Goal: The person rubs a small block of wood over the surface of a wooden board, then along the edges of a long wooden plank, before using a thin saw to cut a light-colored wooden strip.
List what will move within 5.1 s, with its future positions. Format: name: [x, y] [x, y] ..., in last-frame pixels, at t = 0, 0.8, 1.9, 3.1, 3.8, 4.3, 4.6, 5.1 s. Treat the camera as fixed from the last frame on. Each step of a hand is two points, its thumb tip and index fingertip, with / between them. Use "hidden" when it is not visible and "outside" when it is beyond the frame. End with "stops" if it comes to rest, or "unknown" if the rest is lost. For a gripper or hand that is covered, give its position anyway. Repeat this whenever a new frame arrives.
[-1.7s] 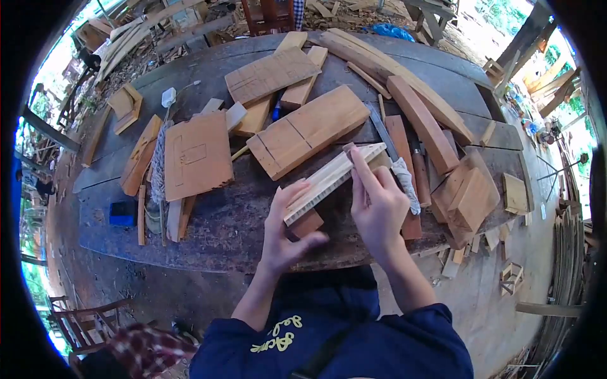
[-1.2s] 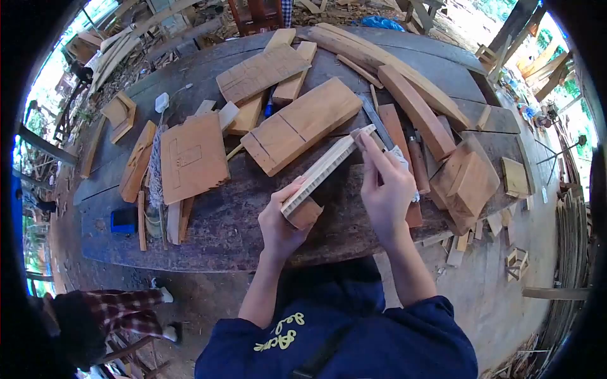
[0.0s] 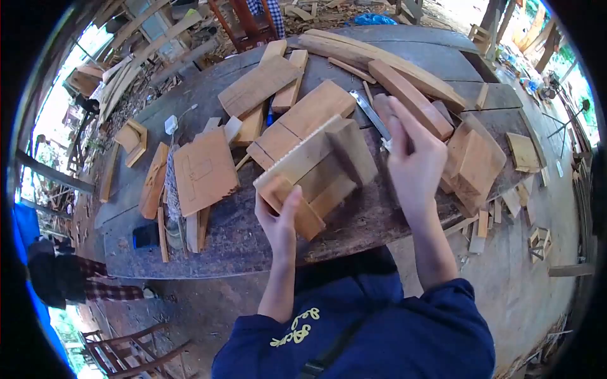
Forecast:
small slatted wooden stool: [315, 176] [326, 196] [322, 189] [328, 196] [321, 189] [331, 189] [332, 188] [323, 188]
small dark sanding block: [383, 108] hidden hidden hidden [374, 148] [313, 200] [324, 184] [343, 154]
left hand: [298, 190]/[281, 179] [293, 185]/[291, 185] [337, 145]/[313, 118] [345, 155]/[323, 134] [306, 152]/[291, 139] [288, 191]/[281, 173] [291, 191]/[282, 169] [290, 197]/[273, 176]
right hand: [392, 125]/[387, 103] [361, 167]/[348, 150] [362, 202]/[340, 185] [384, 185]/[366, 168] [381, 158]/[376, 138] [322, 215]/[315, 193] [324, 223]/[316, 207] [338, 180]/[336, 152]

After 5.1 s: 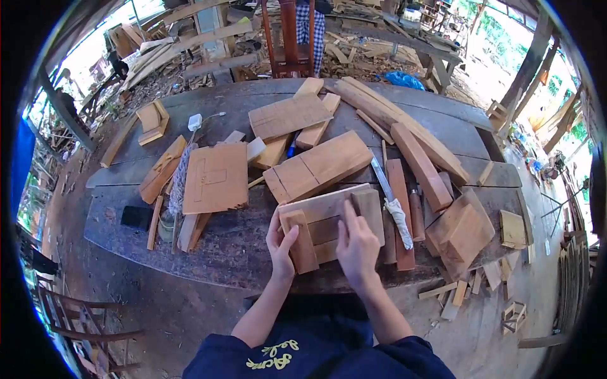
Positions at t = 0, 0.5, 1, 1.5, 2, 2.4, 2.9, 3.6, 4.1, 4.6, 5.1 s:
small slatted wooden stool: [327, 227] [338, 237] [341, 239] [335, 238] [335, 233] [336, 230] [335, 231] [328, 230] [321, 235] [324, 232] [328, 230]
small dark sanding block: [354, 203] [396, 231] [383, 224] [366, 226] [348, 247] [327, 262] [337, 239] [308, 232] [331, 193] [318, 210] [313, 226]
left hand: [296, 228]/[283, 204] [325, 281]/[334, 269] [322, 287]/[337, 266] [314, 257]/[294, 229] [297, 234]/[288, 213] [299, 232]/[286, 212] [285, 230]/[283, 214] [276, 230]/[276, 217] [281, 229]/[281, 215] stops
right hand: [343, 224]/[349, 199] [398, 243]/[403, 222] [388, 234]/[389, 218] [367, 234]/[369, 221] [360, 263]/[352, 242] [345, 276]/[331, 254] [349, 259]/[339, 234] [324, 245]/[311, 226] [339, 210]/[330, 190] [331, 228]/[316, 206] [329, 245]/[317, 220]

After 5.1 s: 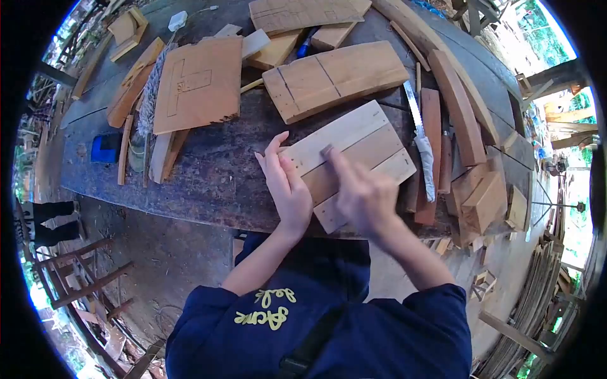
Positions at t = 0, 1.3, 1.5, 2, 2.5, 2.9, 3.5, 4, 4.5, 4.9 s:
small slatted wooden stool: [348, 163] [348, 162] [352, 158] [351, 162] [363, 162] [359, 164] [366, 162] [350, 152] [356, 162] [349, 163]
small dark sanding block: [328, 153] [395, 133] [339, 166] [386, 137] [407, 162] [423, 183] [443, 214] [418, 206] [338, 191] [325, 197]
left hand: [283, 155]/[286, 135] [310, 159]/[296, 141] [309, 157]/[295, 140] [304, 155]/[287, 133] [304, 153]/[292, 131] [300, 155]/[284, 132] [322, 213]/[339, 184] [279, 155]/[282, 147] [289, 152]/[296, 149] [284, 150]/[297, 146]
right hand: [346, 181]/[335, 147] [392, 162]/[391, 132] [362, 180]/[353, 153] [390, 164]/[387, 135] [374, 202]/[379, 171] [366, 220]/[369, 190] [435, 221]/[449, 205] [412, 215]/[424, 195] [349, 205]/[347, 183] [348, 218]/[330, 192]

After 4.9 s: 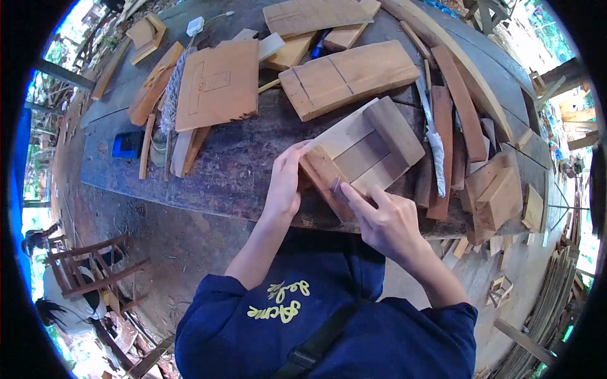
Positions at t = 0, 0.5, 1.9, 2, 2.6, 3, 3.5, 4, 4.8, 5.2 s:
small slatted wooden stool: [361, 156] [362, 156] [362, 157] [357, 148] outside [324, 12] stops
small dark sanding block: [339, 189] [346, 186] [414, 224] [413, 206] [409, 194] [408, 194] [409, 194] [413, 203] [415, 186] [344, 175]
long reddish wooden plank: [461, 101] [461, 101] [461, 101] [461, 101] [461, 101] [461, 101] [466, 110] [474, 127] [356, 150] [357, 161]
left hand: [300, 145]/[312, 141] [300, 143]/[312, 139] [335, 164]/[297, 132] [328, 164]/[287, 120] [354, 32]/[408, 35] [346, 47]/[373, 32] [451, 106]/[476, 106] [469, 128]/[487, 120] [344, 167]/[333, 132] [315, 175]/[330, 154]
right hand: [361, 210]/[343, 183] [363, 212]/[352, 181] [413, 236]/[416, 218] [414, 218]/[420, 198] [409, 207]/[416, 191] [409, 207]/[417, 193] [408, 211]/[418, 195] [405, 213]/[419, 199] [410, 200]/[422, 181] [352, 193]/[352, 169]

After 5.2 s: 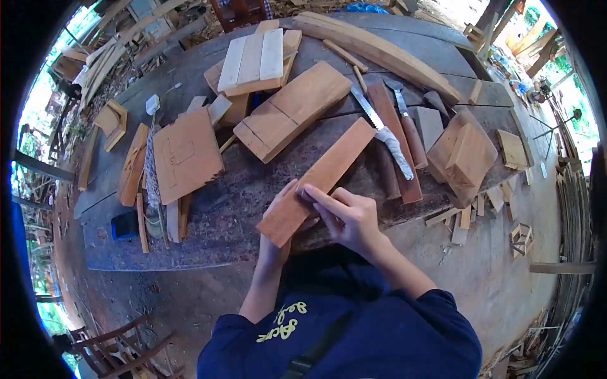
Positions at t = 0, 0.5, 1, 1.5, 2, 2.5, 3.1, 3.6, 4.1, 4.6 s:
small dark sanding block: [305, 194] [295, 198] [283, 201] [286, 195] [370, 121] [296, 206] [305, 198] [323, 173] [345, 142] [346, 143]
long reddish wooden plank: [319, 180] [315, 179] [314, 178] [315, 179] [315, 172] [330, 176] [330, 175] [333, 167] [339, 161] [332, 166]
left hand: [284, 203]/[293, 183] [255, 210]/[276, 201] [257, 210]/[284, 202] [253, 210]/[280, 201] [254, 203]/[274, 185] [308, 227]/[293, 205] [307, 225]/[294, 205] [310, 225]/[296, 202] [318, 216]/[310, 188] [311, 227]/[292, 201]
right hand: [319, 207]/[309, 187] [321, 209]/[301, 188] [301, 223]/[288, 193] [303, 217]/[290, 189] [378, 125]/[375, 116] [318, 222]/[303, 200] [330, 214]/[309, 189] [325, 196]/[322, 169] [353, 154]/[347, 138] [355, 151]/[350, 137]

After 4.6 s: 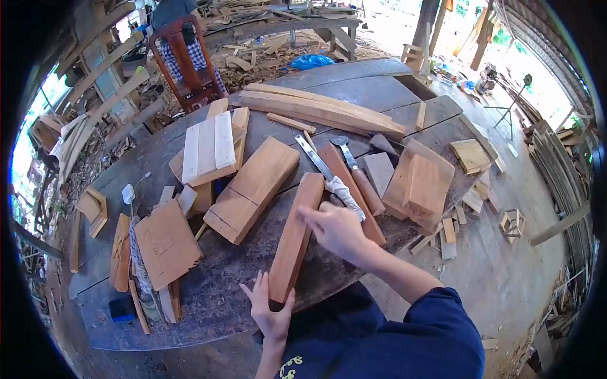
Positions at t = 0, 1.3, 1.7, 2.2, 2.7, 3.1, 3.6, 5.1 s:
small dark sanding block: [301, 214] hidden hidden hidden hidden hidden [306, 176] [295, 242]
long reddish wooden plank: [296, 235] [294, 230] [295, 228] [294, 232] [298, 234] [311, 232] [306, 232] [303, 231]
left hand: [289, 293]/[267, 274] [292, 285]/[271, 270] [292, 287]/[270, 271] [289, 284]/[268, 272] [302, 288]/[279, 275] [334, 293]/[304, 273] [330, 285]/[296, 259] [316, 283]/[286, 263]
right hand: [310, 219]/[303, 207] [318, 180]/[308, 162] [295, 288]/[280, 269] [307, 227]/[304, 199] [322, 200]/[318, 179] [306, 184]/[306, 166] [314, 181]/[308, 166] [313, 247]/[298, 243]

